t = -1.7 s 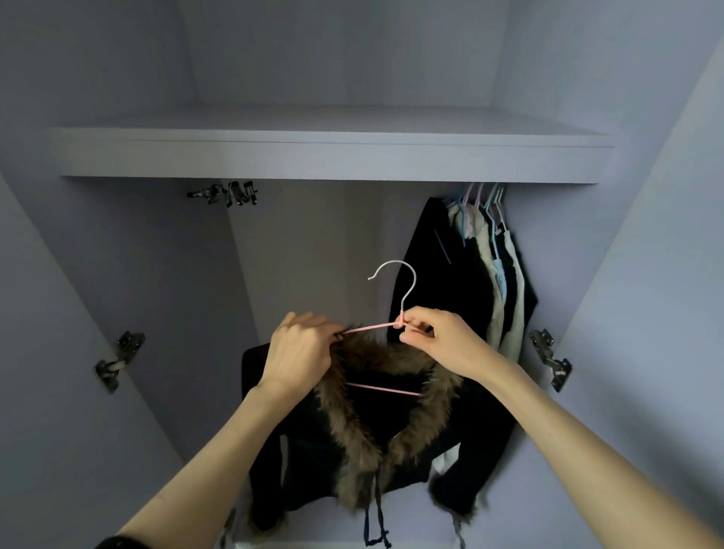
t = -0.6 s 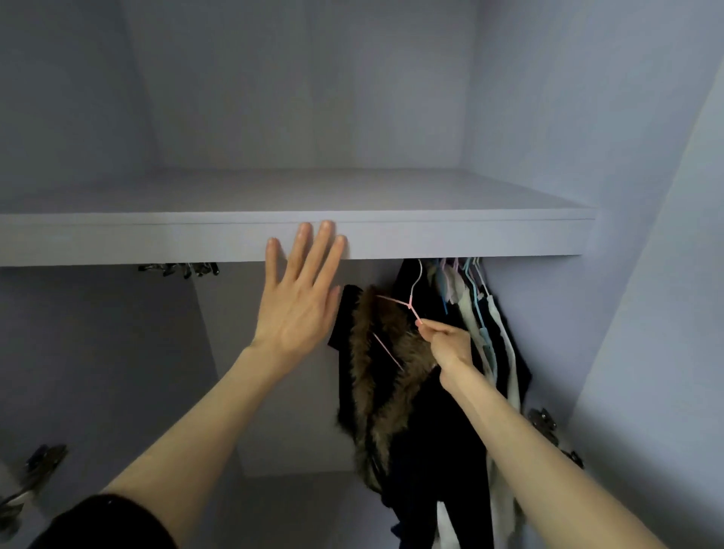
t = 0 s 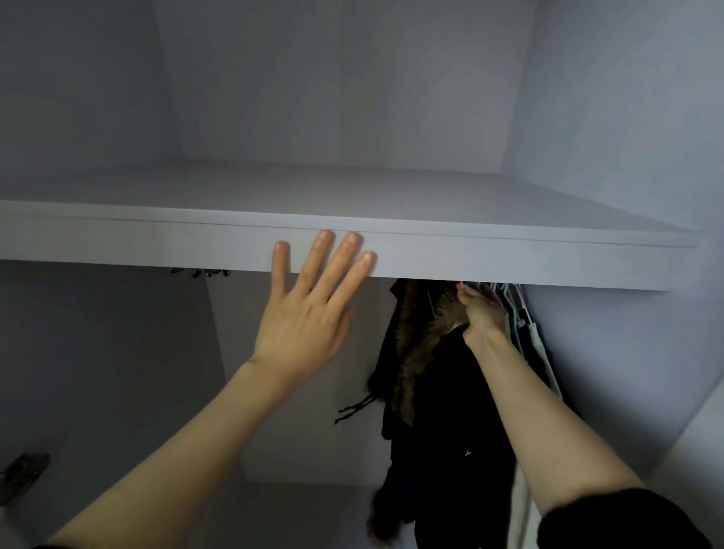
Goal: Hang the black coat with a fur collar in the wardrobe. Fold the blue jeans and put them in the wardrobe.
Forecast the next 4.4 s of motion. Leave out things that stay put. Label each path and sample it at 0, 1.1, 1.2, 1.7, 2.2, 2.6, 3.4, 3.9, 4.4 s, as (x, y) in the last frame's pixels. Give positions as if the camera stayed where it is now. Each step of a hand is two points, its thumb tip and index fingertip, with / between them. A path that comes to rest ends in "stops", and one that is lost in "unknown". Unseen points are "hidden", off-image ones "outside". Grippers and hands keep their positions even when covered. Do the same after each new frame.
black fur-collared coat on a pink hanger: (441, 402) (451, 411) (451, 410) (440, 447) (440, 447) (440, 447) hidden hidden hidden
left hand: (343, 300)/(361, 244) (342, 304)/(357, 243) (341, 305)/(357, 242) (368, 382)/(373, 318) outside unknown
right hand: (455, 294)/(451, 290) (474, 350)/(468, 314) (473, 356)/(469, 318) (442, 387)/(452, 352) outside unknown

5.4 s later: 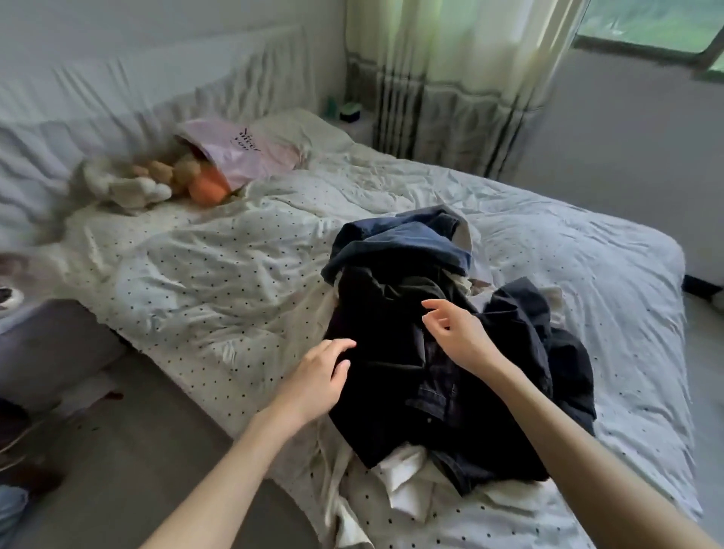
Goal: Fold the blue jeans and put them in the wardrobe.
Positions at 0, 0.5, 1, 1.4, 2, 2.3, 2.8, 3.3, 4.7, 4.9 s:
blue jeans: (398, 242) (392, 237) (432, 189) (444, 237) (417, 241) (412, 253) (420, 274) (436, 263) (448, 338) (442, 352)
left hand: (346, 355)/(356, 337) (359, 247)/(363, 230) (400, 157)/(398, 158) (392, 232)/(405, 230) (409, 287)/(408, 289) (401, 282)/(410, 284) (404, 232)/(416, 238) (426, 257)/(439, 269) (468, 294)/(470, 297) (503, 318)/(527, 312)
right hand: (423, 314)/(419, 301) (430, 233)/(421, 229) (475, 97)/(466, 89) (530, 236)/(519, 223) (474, 205)/(462, 204) (428, 253)/(461, 261) (466, 260)/(475, 275) (440, 242)/(444, 247) (526, 348)/(532, 340) (547, 401)/(560, 410)

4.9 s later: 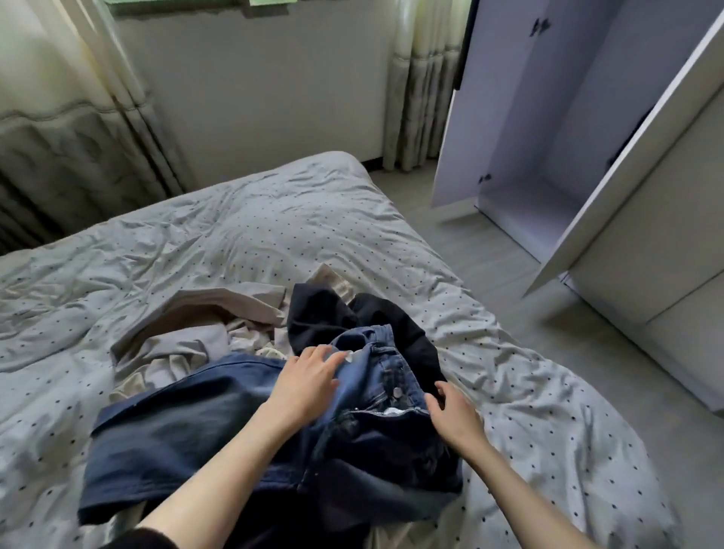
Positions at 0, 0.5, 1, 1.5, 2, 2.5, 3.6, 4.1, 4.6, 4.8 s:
blue jeans: (317, 436) (329, 430) (335, 423) (402, 394) (719, 355) hidden outside (701, 340) (494, 314) (475, 323)
left hand: (338, 371)/(346, 341) (386, 362)/(376, 313) (393, 345)/(387, 313) (457, 280)/(447, 240) outside unknown
right hand: (425, 393)/(432, 381) (446, 433)/(436, 405) (440, 432)/(444, 421) (560, 328)/(544, 307) outside unknown

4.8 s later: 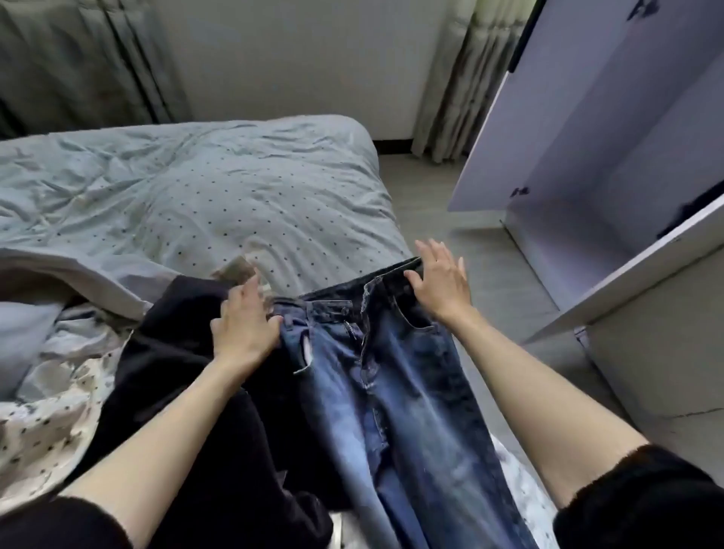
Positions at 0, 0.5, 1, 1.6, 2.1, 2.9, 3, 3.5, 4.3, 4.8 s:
blue jeans: (396, 419) (406, 449) (422, 495) (452, 538) outside outside outside outside outside outside
left hand: (278, 314)/(256, 278) (375, 522)/(367, 479) outside outside outside outside outside outside outside outside
right hand: (407, 270)/(415, 241) (448, 522)/(446, 486) outside outside outside outside outside outside outside outside

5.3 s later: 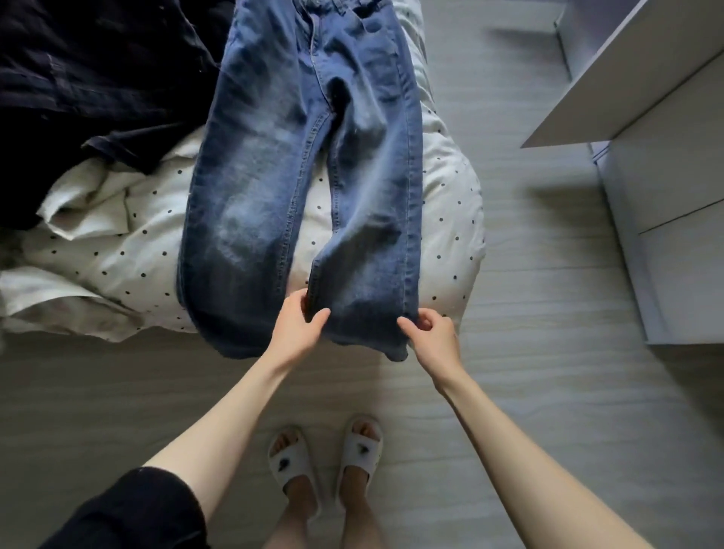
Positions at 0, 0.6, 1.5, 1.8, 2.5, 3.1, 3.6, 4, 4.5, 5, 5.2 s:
blue jeans: (339, 170) (341, 163) (296, 100) (318, 86) (374, 155) (396, 167) (395, 164) (387, 171) (375, 171) stops
left hand: (325, 312)/(314, 297) (313, 314)/(308, 296) (225, 199)/(229, 203) (324, 180)/(320, 185) (320, 297)/(316, 283) (382, 345)/(423, 307) (383, 332)/(428, 310) (356, 253)/(362, 251) (353, 257)/(358, 259) (370, 237)/(375, 247) (343, 234)/(349, 241)
right hand: (401, 319)/(405, 321) (449, 324)/(459, 311) (286, 213)/(286, 210) (355, 258)/(339, 251) (366, 343)/(365, 333) (384, 350)/(399, 349) (402, 341)/(412, 346) (426, 361)/(422, 362) (397, 354)/(403, 358) (449, 335)/(443, 326) (452, 336)/(449, 339)

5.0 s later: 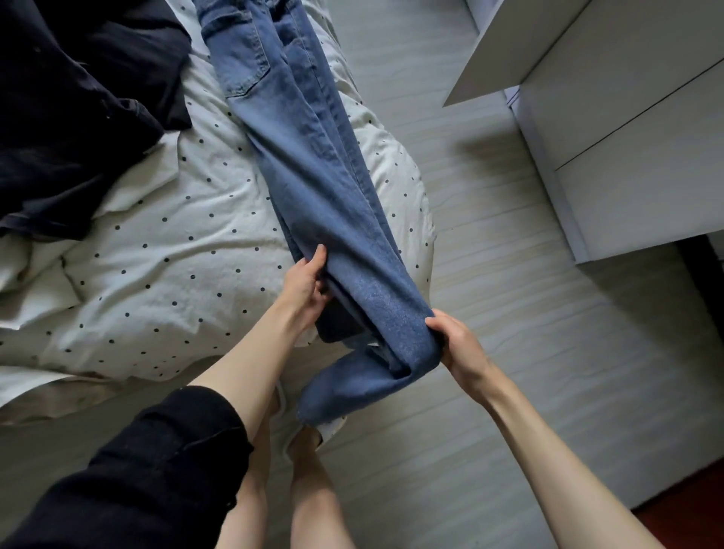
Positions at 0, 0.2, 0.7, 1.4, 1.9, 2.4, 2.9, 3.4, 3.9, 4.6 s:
blue jeans: (322, 198) (321, 195) (321, 198) (306, 171) (293, 140) (309, 137) (297, 108) (275, 90) (268, 99) (270, 69)
left hand: (329, 246)/(334, 251) (303, 250)/(310, 254) (310, 286)/(305, 287) (265, 206)/(275, 198) (226, 91)/(231, 77) (251, 70)/(232, 55) (241, 32)/(232, 26) outside outside outside
right hand: (420, 321)/(413, 315) (422, 320)/(421, 324) (422, 325)/(428, 330) (345, 201)/(353, 198) (269, 58)/(275, 63) (319, 78)/(324, 86) (312, 44)/(305, 26) (268, 4)/outside (233, 80)/(235, 40) (333, 54)/(311, 72)

